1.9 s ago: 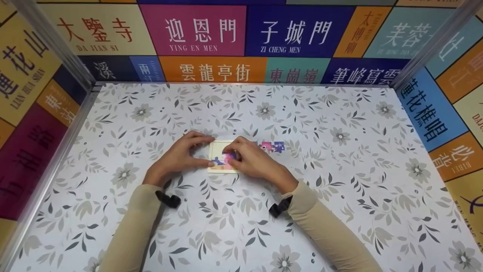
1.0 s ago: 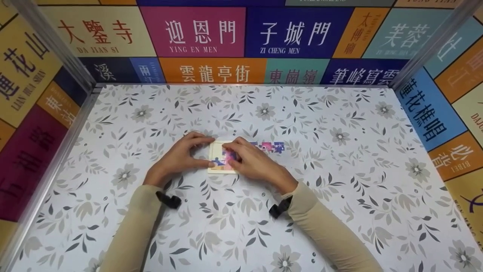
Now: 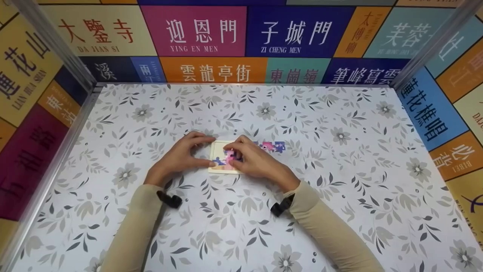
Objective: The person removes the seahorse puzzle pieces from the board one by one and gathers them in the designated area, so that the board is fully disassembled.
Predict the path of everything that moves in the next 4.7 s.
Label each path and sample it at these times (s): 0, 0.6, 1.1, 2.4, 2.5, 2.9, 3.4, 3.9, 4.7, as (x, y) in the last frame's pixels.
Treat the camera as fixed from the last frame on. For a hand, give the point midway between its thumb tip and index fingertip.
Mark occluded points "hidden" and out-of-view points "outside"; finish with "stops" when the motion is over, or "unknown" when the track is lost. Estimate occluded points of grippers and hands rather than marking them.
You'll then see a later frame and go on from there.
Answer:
pink seahorse body puzzle piece: (230, 155) (231, 155) (240, 155) (269, 157) stops
right hand: (232, 153) (232, 152) (243, 152) (275, 153) (275, 153) (274, 154) (274, 154) (266, 149) (239, 154)

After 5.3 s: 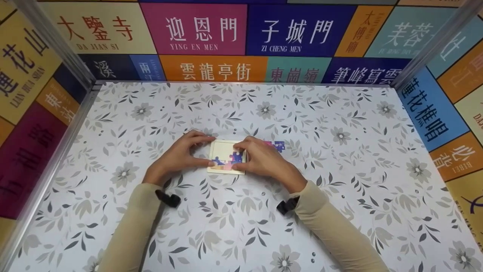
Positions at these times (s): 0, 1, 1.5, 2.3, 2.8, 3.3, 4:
dark blue edge puzzle piece: (236, 158) (236, 157) (237, 156) (252, 154) (267, 154) (281, 156) (280, 157)
right hand: (238, 155) (238, 154) (239, 153) (255, 150) (270, 150) (285, 155) (286, 155)

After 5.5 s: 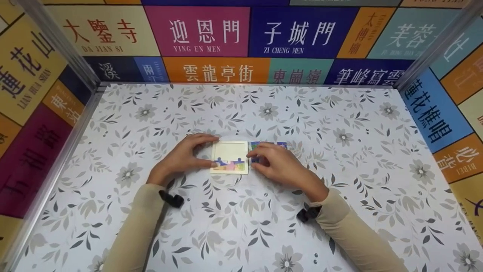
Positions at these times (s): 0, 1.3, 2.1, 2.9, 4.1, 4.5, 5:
green and blue corner puzzle piece: (239, 165) (240, 164) (240, 163) (250, 162) (285, 171) stops
right hand: (254, 158) (241, 160) (241, 162) (252, 159) (289, 169) stops

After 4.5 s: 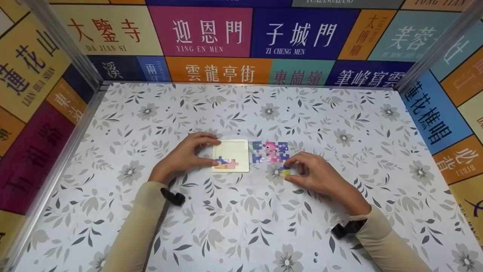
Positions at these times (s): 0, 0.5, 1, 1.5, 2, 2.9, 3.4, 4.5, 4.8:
pink seahorse tail puzzle piece: (232, 165) (232, 165) (232, 165) (232, 165) (232, 165) (231, 164) (231, 164) (237, 164) (250, 163)
right hand: (291, 169) (291, 168) (284, 166) (254, 164) (239, 159) (232, 161) (232, 161) (241, 161) (253, 160)

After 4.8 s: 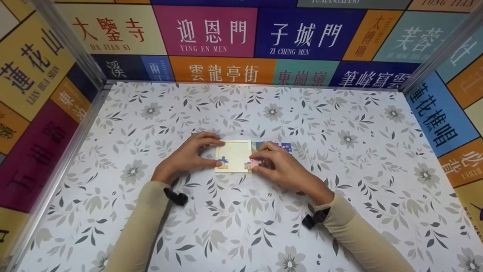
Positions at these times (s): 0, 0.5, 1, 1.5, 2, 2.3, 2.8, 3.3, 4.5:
pink seahorse tail puzzle piece: (253, 164) (273, 165) (275, 170) (276, 170) (275, 170) hidden hidden hidden hidden
right hand: (256, 160) (274, 162) (278, 167) (280, 168) (279, 167) (273, 166) (247, 162) (231, 159) (229, 160)

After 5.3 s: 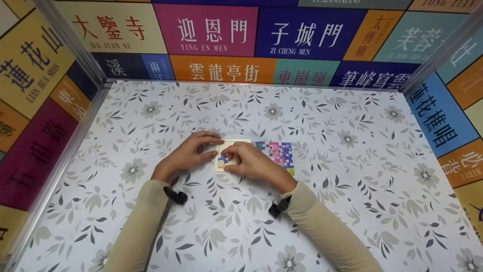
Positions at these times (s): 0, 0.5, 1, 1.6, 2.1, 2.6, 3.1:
orange and blue corner puzzle piece: (223, 162) (222, 162) (225, 163) (249, 162) (260, 168) stops
right hand: (228, 159) (227, 159) (229, 160) (253, 159) (265, 165) stops

